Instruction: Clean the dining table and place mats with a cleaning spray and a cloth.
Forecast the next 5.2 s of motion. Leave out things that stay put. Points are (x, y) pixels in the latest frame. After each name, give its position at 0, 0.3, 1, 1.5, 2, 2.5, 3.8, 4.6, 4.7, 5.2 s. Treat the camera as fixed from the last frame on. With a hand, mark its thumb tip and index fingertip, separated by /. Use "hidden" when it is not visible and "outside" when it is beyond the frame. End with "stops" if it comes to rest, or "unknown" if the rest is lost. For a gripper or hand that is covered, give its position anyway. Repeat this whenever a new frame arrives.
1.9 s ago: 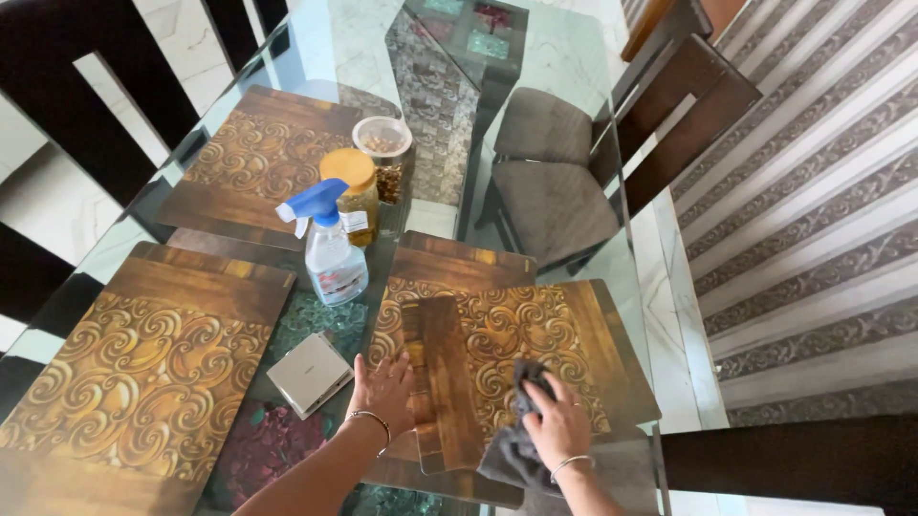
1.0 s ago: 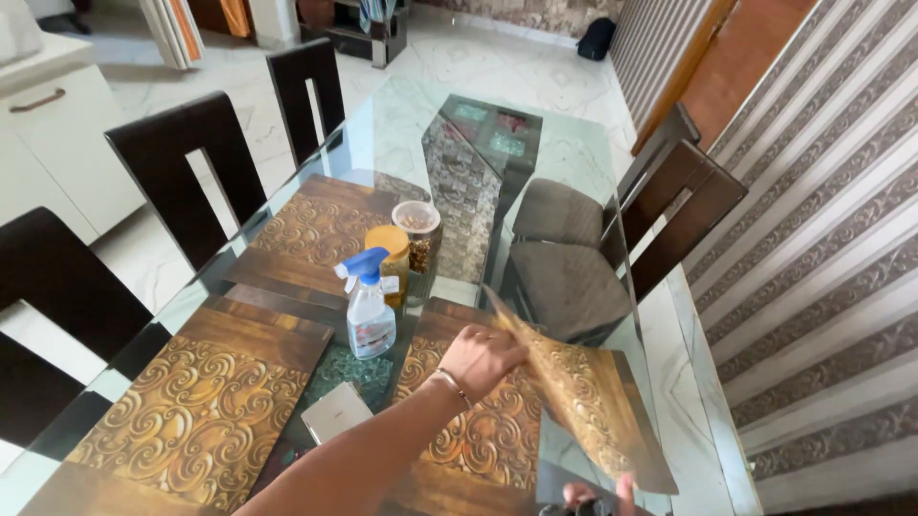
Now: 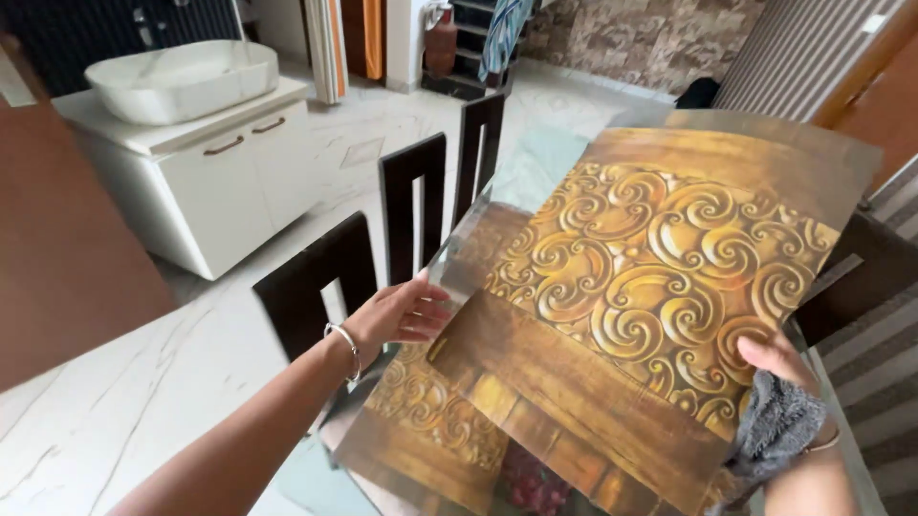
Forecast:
dark grey cloth: (775, 427) (654, 407) (442, 356) (405, 309) (440, 260) (539, 239) (554, 283) (541, 238) stops
brown placemat with gold swirls: (653, 294) (495, 293) (316, 250) (323, 57) (446, 49) (549, 94) (581, 202) (584, 184) stops
left hand: (420, 280)/(443, 303) (363, 232)/(400, 259) (308, 182)/(342, 206) (306, 22)/(332, 29) (412, 6)/(434, 8) (524, 62)/(531, 69) (583, 176)/(579, 185) (564, 190)/(580, 187) stops
right hand: (751, 349)/(723, 301) (620, 334)/(611, 294) (420, 361)/(441, 301) (424, 243)/(447, 253) (481, 197)/(484, 213) (577, 197)/(590, 210) (579, 269)/(574, 281) (556, 231)/(580, 236) stops

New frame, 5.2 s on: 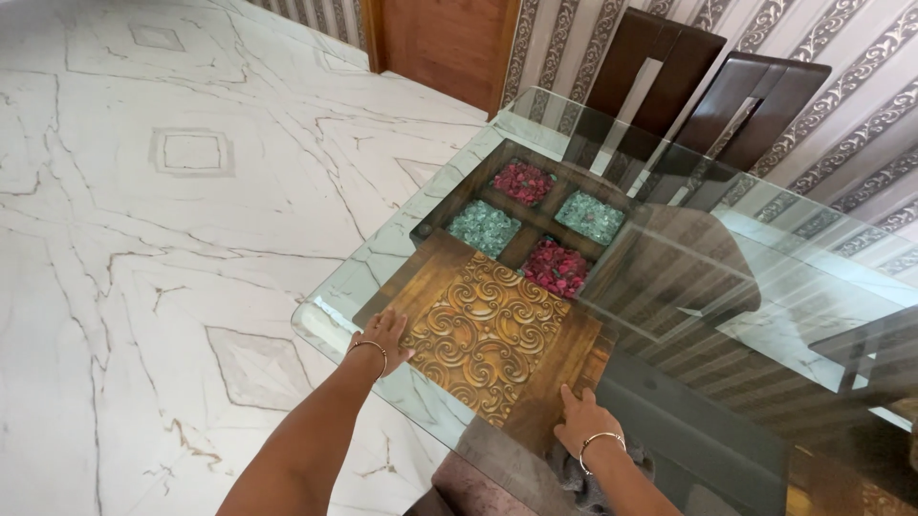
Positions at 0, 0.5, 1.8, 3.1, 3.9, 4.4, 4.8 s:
dark grey cloth: (591, 477) (593, 481) (612, 476) outside outside outside outside
brown placemat with gold swirls: (863, 492) (863, 492) (863, 492) outside outside stops
left hand: (411, 351)/(403, 313) (412, 350)/(396, 314) (409, 349)/(386, 312) outside outside stops
right hand: (561, 429)/(567, 382) (563, 431)/(568, 384) (563, 432)/(568, 383) outside outside outside outside

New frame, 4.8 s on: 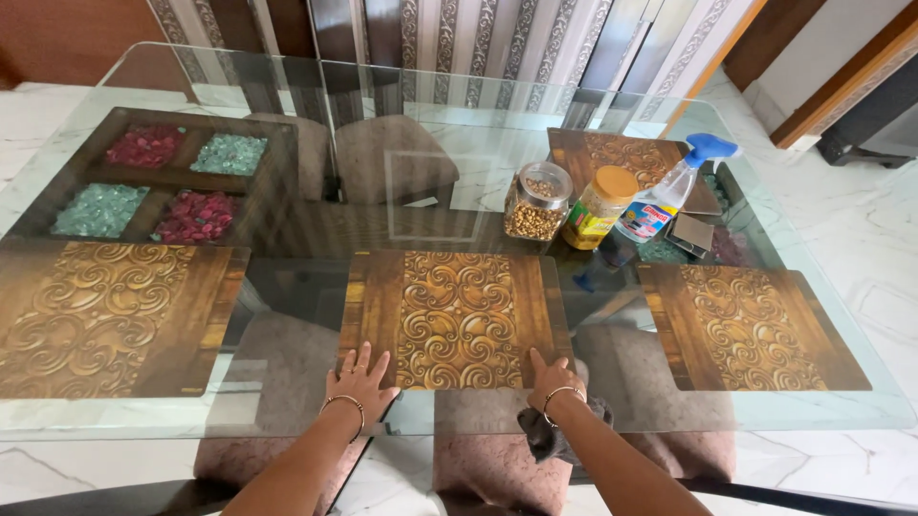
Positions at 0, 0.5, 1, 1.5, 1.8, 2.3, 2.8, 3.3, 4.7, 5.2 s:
dark grey cloth: (556, 433) (636, 421) (569, 449) (575, 451) (571, 449) (563, 449) (585, 441) (676, 494) outside outside
brown placemat with gold swirls: (456, 320) (461, 319) (457, 318) (462, 315) (461, 318) (454, 319) (438, 319) (454, 294) stops
left hand: (395, 389)/(386, 351) (382, 387)/(373, 349) (404, 419)/(397, 375) (411, 414)/(400, 372) (411, 418)/(400, 376) (406, 418)/(393, 377) (444, 395)/(437, 359) (694, 469)/(689, 410) outside outside
right hand: (535, 397)/(536, 347) (604, 392)/(599, 344) (550, 427)/(538, 367) (553, 424)/(540, 367) (552, 426)/(540, 370) (544, 429)/(535, 371) (572, 399)/(576, 343) (747, 441)/(761, 399) outside outside

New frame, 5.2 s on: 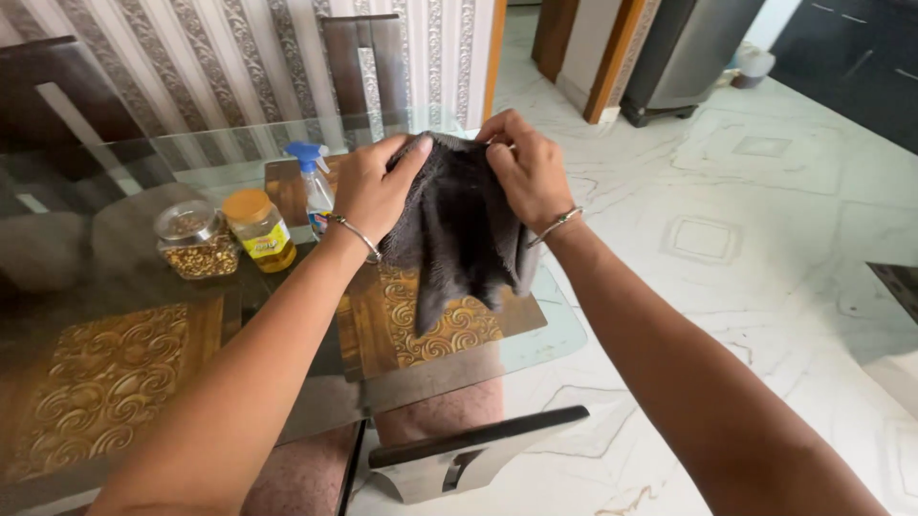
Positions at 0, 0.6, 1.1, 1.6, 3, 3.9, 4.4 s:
dark grey cloth: (456, 229) (529, 158) (554, 139) (531, 89) (302, 160) (239, 177) (279, 163)
brown placemat with gold swirls: (291, 193) (291, 193) (291, 193) (316, 173) (297, 195) (297, 197) (299, 189)
left hand: (433, 146)/(420, 151) (509, 64)/(504, 72) (499, 70)/(507, 69) (406, 164)/(399, 170) (353, 191)/(289, 192) (344, 210)/(290, 195) (358, 186)/(295, 190)
right hand: (497, 146)/(488, 140) (574, 145)/(552, 145) (576, 97)/(554, 112) (526, 57)/(510, 53) (308, 170)/(283, 165) (246, 186)/(223, 183) (285, 174)/(262, 169)

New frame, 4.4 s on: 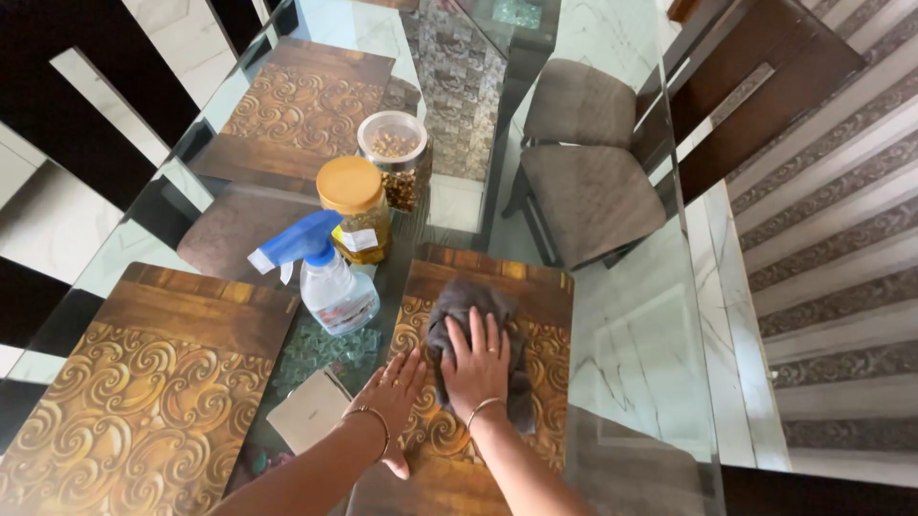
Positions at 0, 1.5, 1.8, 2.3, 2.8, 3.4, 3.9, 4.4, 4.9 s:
dark grey cloth: (478, 351) (479, 442) (445, 418) (406, 439) (503, 440) (527, 281) (481, 438) (500, 465) (525, 337)
brown placemat with gold swirls: (480, 384) (486, 374) (483, 365) (478, 378) (462, 371) (463, 381) (472, 370) (469, 367) (473, 381)
left hand: (399, 481)/(420, 363) (435, 315)/(445, 288) (453, 308)/(456, 292) (457, 328)/(446, 284) (412, 375)/(439, 279) (414, 375)/(441, 281) (422, 370)/(445, 275) (420, 369)/(443, 274) (423, 378)/(449, 284)
right hand: (451, 355)/(458, 320) (458, 479)/(452, 435) (413, 451)/(409, 408) (378, 475)/(376, 431) (465, 436)/(488, 397) (491, 272)/(507, 242) (440, 442)/(464, 399) (462, 500)/(473, 451) (496, 338)/(507, 303)

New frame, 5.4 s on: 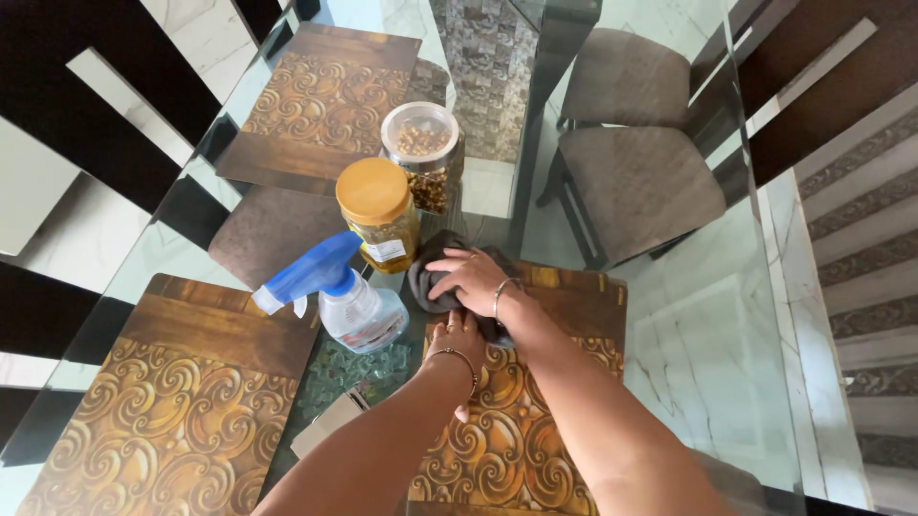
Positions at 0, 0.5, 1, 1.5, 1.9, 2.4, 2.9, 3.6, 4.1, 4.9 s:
dark grey cloth: (459, 280) (587, 361) (509, 487) (502, 415) (446, 338) (535, 450) outside (513, 450) (496, 408) outside
brown placemat with gold swirls: (516, 416) (511, 414) (518, 423) (518, 408) (520, 418) (530, 491) outside (633, 495) (618, 469) (609, 439)
brown placemat with gold swirls: hidden hidden hidden hidden hidden (500, 432) (519, 459) (551, 384) stops
left hand: (456, 411)/(474, 325) (457, 413)/(484, 308) (458, 417)/(482, 312) outside/(443, 433) (446, 510)/(448, 441) (430, 477)/(449, 430) outside/(514, 473) (462, 480)/(474, 439) (442, 486)/(471, 432) (449, 467)/(475, 422)
right hand: (465, 289)/(436, 292) (563, 376)/(574, 344) (481, 510)/(483, 464) (476, 431)/(472, 392) (424, 355)/(417, 320) (500, 467)/(511, 429) outside (503, 464)/(487, 433) (510, 420)/(481, 412) outside

